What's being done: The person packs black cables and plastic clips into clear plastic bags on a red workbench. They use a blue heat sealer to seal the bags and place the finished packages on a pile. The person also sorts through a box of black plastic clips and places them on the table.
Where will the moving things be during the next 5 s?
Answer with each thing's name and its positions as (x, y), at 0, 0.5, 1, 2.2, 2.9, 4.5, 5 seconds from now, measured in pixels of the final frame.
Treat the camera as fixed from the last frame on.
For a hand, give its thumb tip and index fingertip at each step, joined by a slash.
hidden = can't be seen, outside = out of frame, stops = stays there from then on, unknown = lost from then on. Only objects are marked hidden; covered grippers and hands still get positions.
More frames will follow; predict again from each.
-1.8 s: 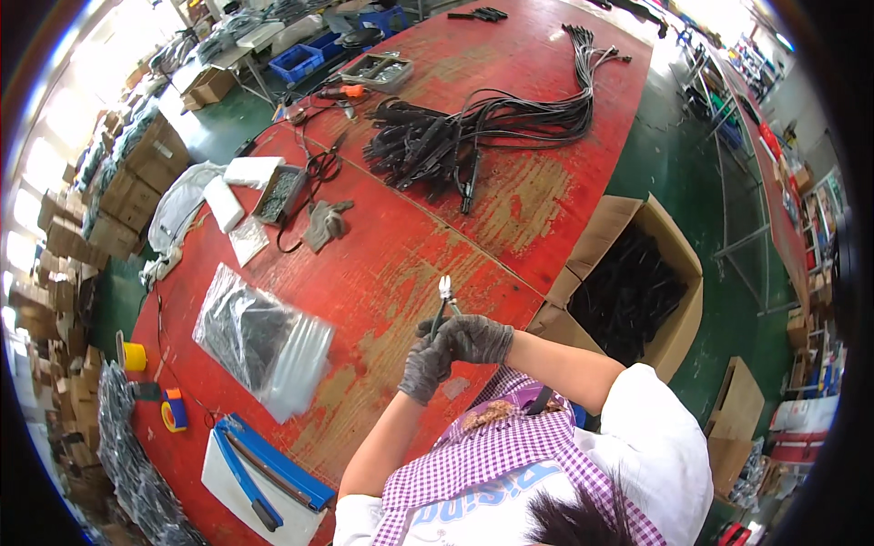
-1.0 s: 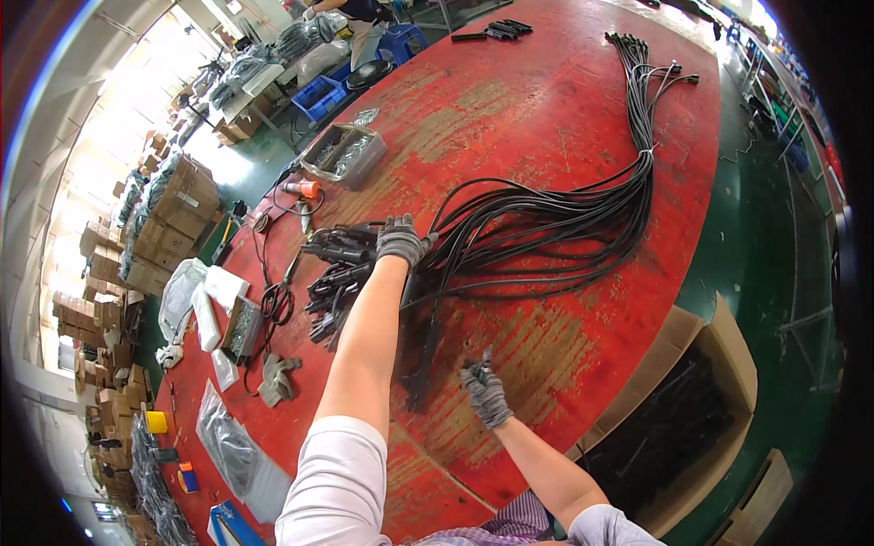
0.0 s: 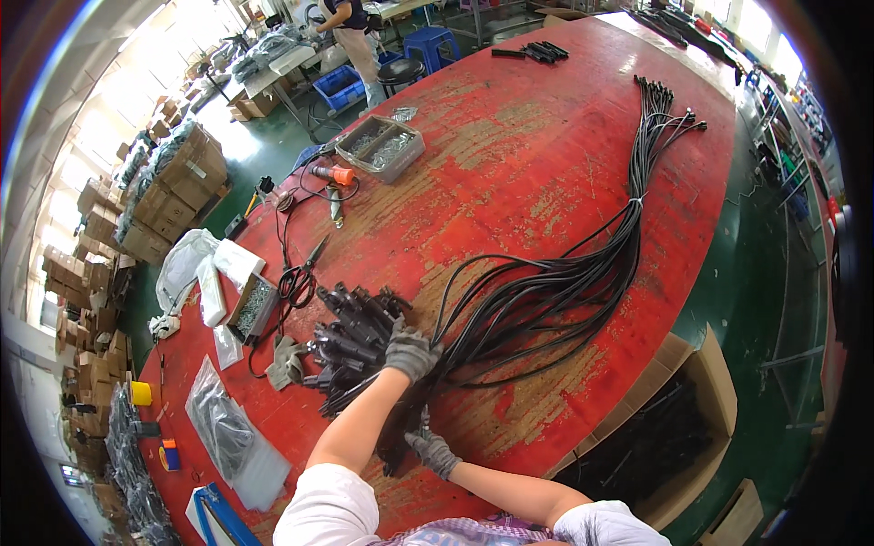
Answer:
bundle of black corded hair irons: (430, 352) (453, 358) (482, 346) (452, 365) (429, 380) (407, 389) (407, 389)
small wire cutters: (423, 419) (617, 309) (631, 240) (605, 207) (578, 285) (365, 508) (280, 403)
white cable tie: (635, 202) (635, 202) (635, 202) hidden (560, 319) hidden hidden
left hand: (440, 347)/(423, 342) (458, 367)/(441, 325) (556, 386)/(551, 345) (560, 384)/(555, 346) (558, 366)/(532, 334) (335, 508)/(327, 492) (366, 539)/(355, 522)
right hand: (408, 436)/(410, 439) (595, 339)/(601, 313) (639, 237)/(622, 247) (615, 214)/(618, 205) (563, 302)/(565, 293) (365, 525)/(371, 519) (275, 415)/(292, 401)

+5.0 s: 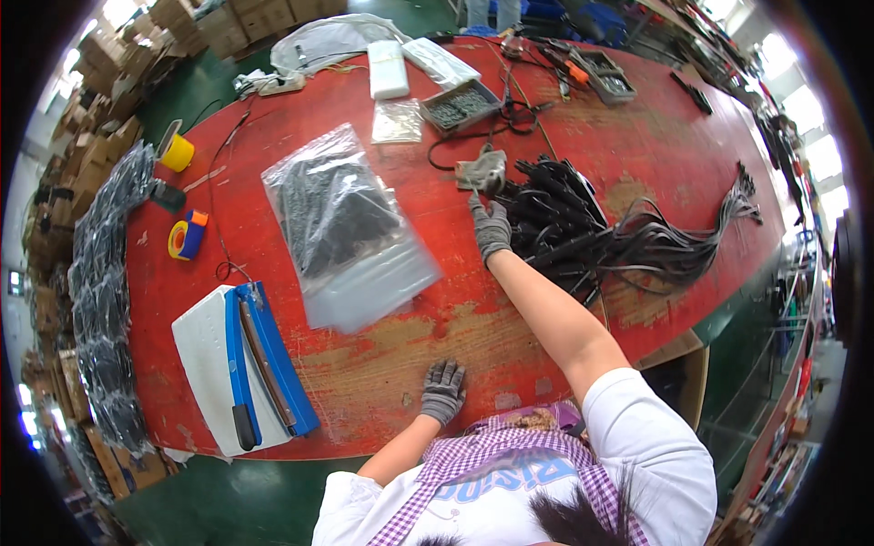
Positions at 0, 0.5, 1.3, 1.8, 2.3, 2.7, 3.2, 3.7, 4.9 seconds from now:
blue plastic stool: hidden hidden hidden hidden (515, 425) (535, 428) (534, 421) (587, 451) (587, 451)
left hand: (463, 392)/(460, 369) (461, 391)/(457, 367) (519, 391)/(507, 378) (551, 402)/(559, 388) (570, 398)/(573, 392) (569, 403)/(570, 393) (569, 398)/(570, 389) (571, 377)/(576, 371) (598, 429)/(603, 428)
right hand: (467, 209)/(488, 205) (529, 409)/(531, 402) (550, 381)/(543, 374) (548, 418)/(547, 411) (505, 413)/(501, 412) (507, 402)/(503, 401) (511, 399)/(509, 399) (561, 418)/(557, 412) (591, 432)/(592, 435)

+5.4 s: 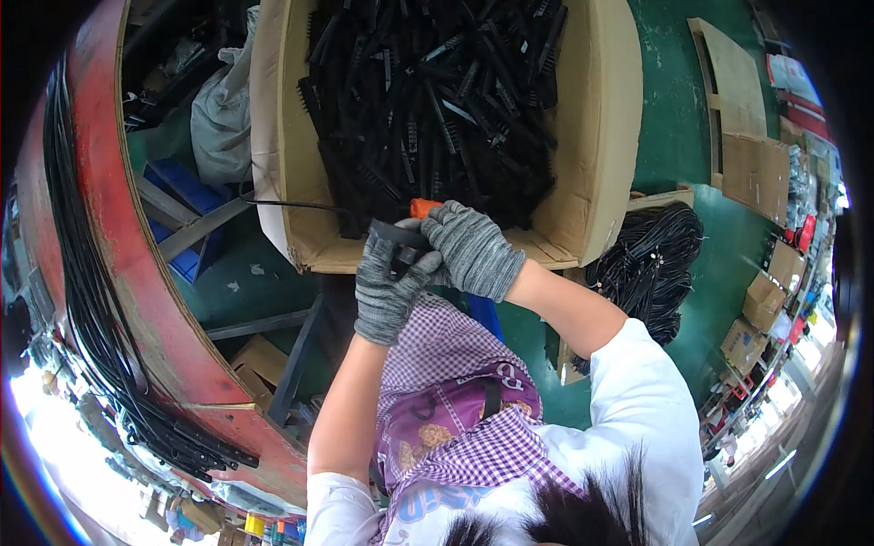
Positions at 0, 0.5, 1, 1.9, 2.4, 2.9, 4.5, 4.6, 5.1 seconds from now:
bunch of black plastic comb clips: (400, 239) (386, 299) (333, 392) (216, 490) (210, 471) (210, 471) hidden hidden hidden
bunch of black plastic comb clips: hidden hidden (482, 143) (281, 420) (256, 470) (202, 454) hidden hidden hidden
left hand: (433, 258)/(414, 224) (382, 314)/(370, 316) (317, 419)/(307, 417) (226, 514)/(227, 511) (242, 462)/(238, 464) (244, 463)/(238, 465) (252, 494)/(240, 489) (263, 478)/(252, 471) (386, 174)/(389, 169)
right hand: (431, 269)/(423, 229) (522, 136)/(530, 126) (446, 146)/(449, 140) (323, 463)/(324, 443) (273, 503)/(280, 493) (248, 485)/(229, 471) (453, 246)/(450, 225) (450, 245)/(447, 227) (458, 161)/(467, 157)

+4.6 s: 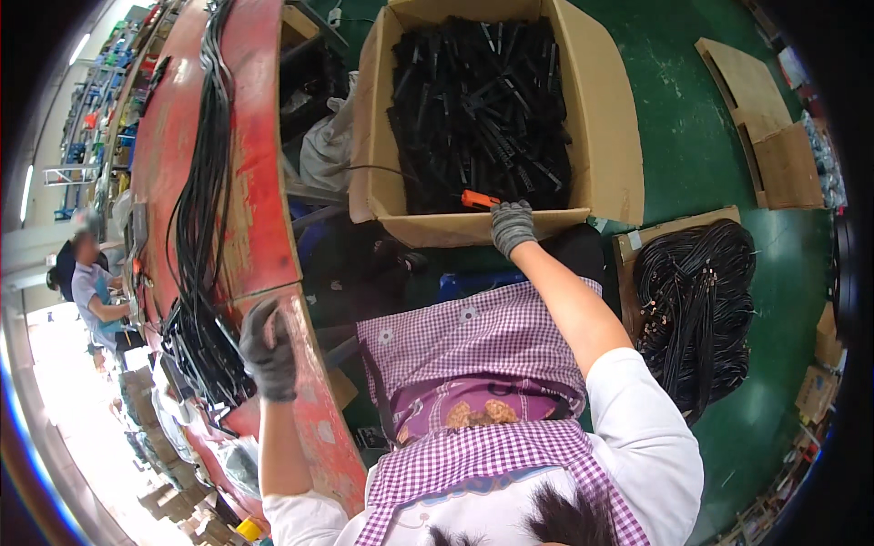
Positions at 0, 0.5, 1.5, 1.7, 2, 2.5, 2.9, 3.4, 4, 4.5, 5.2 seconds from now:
bunch of black plastic comb clips: hidden hidden (476, 164) (479, 174) (490, 162) (439, 169) (390, 208) (393, 163) (378, 172) (339, 251) (215, 437)
bunch of black plastic comb clips: hidden hidden hidden hidden hidden hidden hidden (514, 119) (465, 112) (390, 230) (284, 340)
left hand: (277, 318)/(272, 304) (451, 170)/(454, 168) (488, 163)/(484, 170) (490, 178)/(488, 174) (498, 166)/(497, 156) (435, 169)/(432, 155) (390, 204)/(387, 196) (409, 164)/(403, 152) (399, 171)/(387, 155) (370, 246)/(348, 227) (221, 432)/(209, 430)
right hand: (499, 219)/(497, 208) (504, 160)/(513, 161) (490, 155)/(495, 151) (491, 165)/(494, 154) (502, 168)/(504, 155) (444, 170)/(458, 159) (526, 106)/(531, 114) (502, 122)/(524, 120) (459, 106)/(461, 104) (370, 236)/(372, 216) (275, 339)/(274, 326)

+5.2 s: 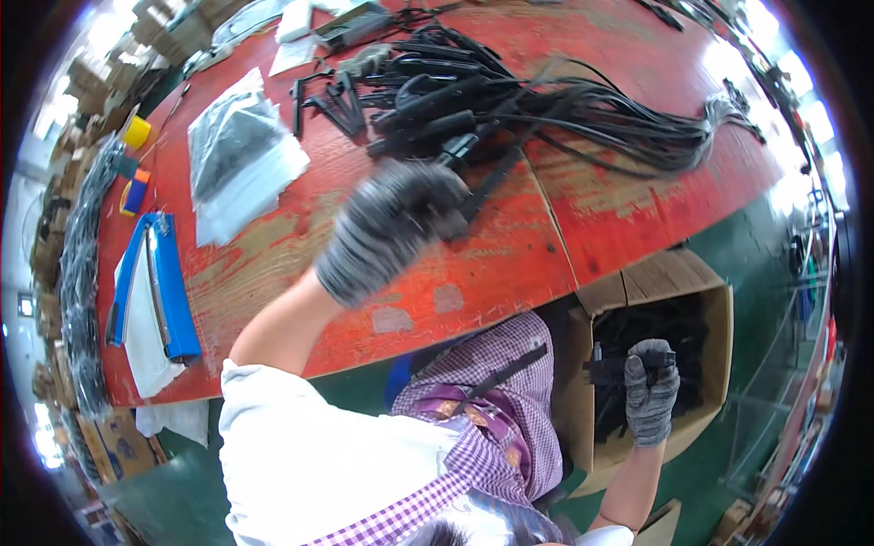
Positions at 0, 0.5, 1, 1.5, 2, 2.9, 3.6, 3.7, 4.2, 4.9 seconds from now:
bunch of black plastic comb clips: (440, 205) (307, 105) hidden hidden hidden hidden hidden hidden hidden hidden
bunch of black plastic comb clips: (628, 366) (492, 271) hidden hidden hidden hidden hidden hidden hidden hidden
bunch of black plastic comb clips: hidden hidden hidden hidden (630, 326) (635, 295) (663, 285) (665, 295) (688, 329) (365, 100)
bunch of black plastic comb clips: hidden hidden hidden hidden (662, 405) (654, 382) (623, 403) (627, 407) (681, 394) (546, 303)
left hand: (449, 216)/(451, 192) (310, 143)/(309, 124) (281, 144)/(280, 126) (644, 329)/(650, 327) (621, 341)/(624, 330) (630, 308)/(636, 293) (655, 301)/(651, 288) (656, 310)/(648, 298) (671, 355)/(670, 355) (385, 137)/(382, 143)
right hand: (630, 357)/(638, 353) (516, 253)/(518, 247) (449, 219)/(486, 184) (599, 410)/(597, 413) (643, 395)/(650, 398) (640, 388)/(653, 395) (625, 418)/(616, 410) (627, 420)/(618, 409) (660, 407)/(660, 390) (549, 361)/(543, 342)

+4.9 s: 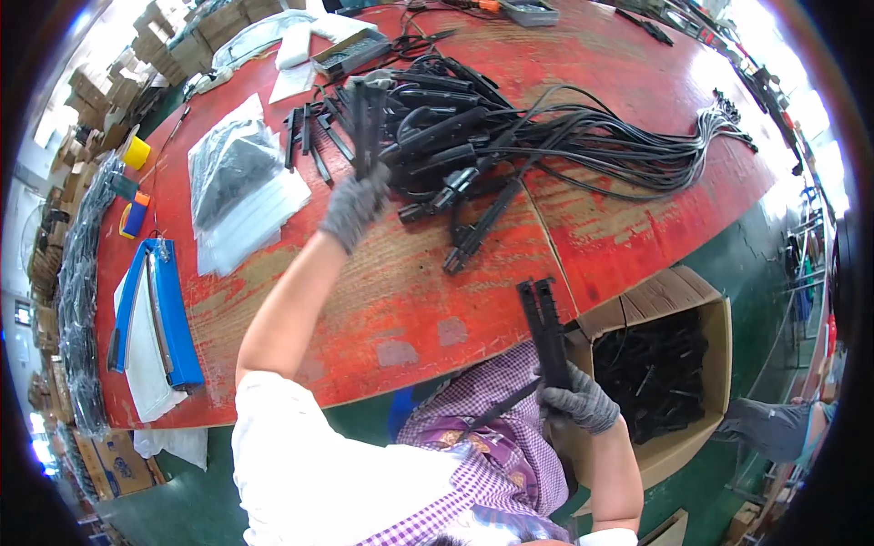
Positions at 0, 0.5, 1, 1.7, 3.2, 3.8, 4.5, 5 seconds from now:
bunch of black plastic comb clips: (545, 334) (400, 208) hidden hidden hidden hidden hidden hidden
bunch of black plastic comb clips: hidden hidden hidden (610, 377) (627, 386) (666, 380) (332, 108) hidden
bunch of black plastic comb clips: hidden hidden hidden hidden (620, 440) (677, 415) (608, 356) (543, 94)
left hand: (385, 167)/(382, 174) (295, 178)/(292, 163) (501, 207)/(508, 195) (605, 393)/(602, 381) (634, 396)/(633, 394) (665, 383)/(668, 379) (334, 115)/(342, 84) (272, 123)/(263, 96)
right hand: (548, 391)/(542, 372) (400, 257)/(404, 243) (550, 394)/(551, 386) (599, 430)/(604, 424) (620, 434)/(620, 442) (669, 445)/(672, 443) (632, 343)/(632, 335) (510, 124)/(537, 108)

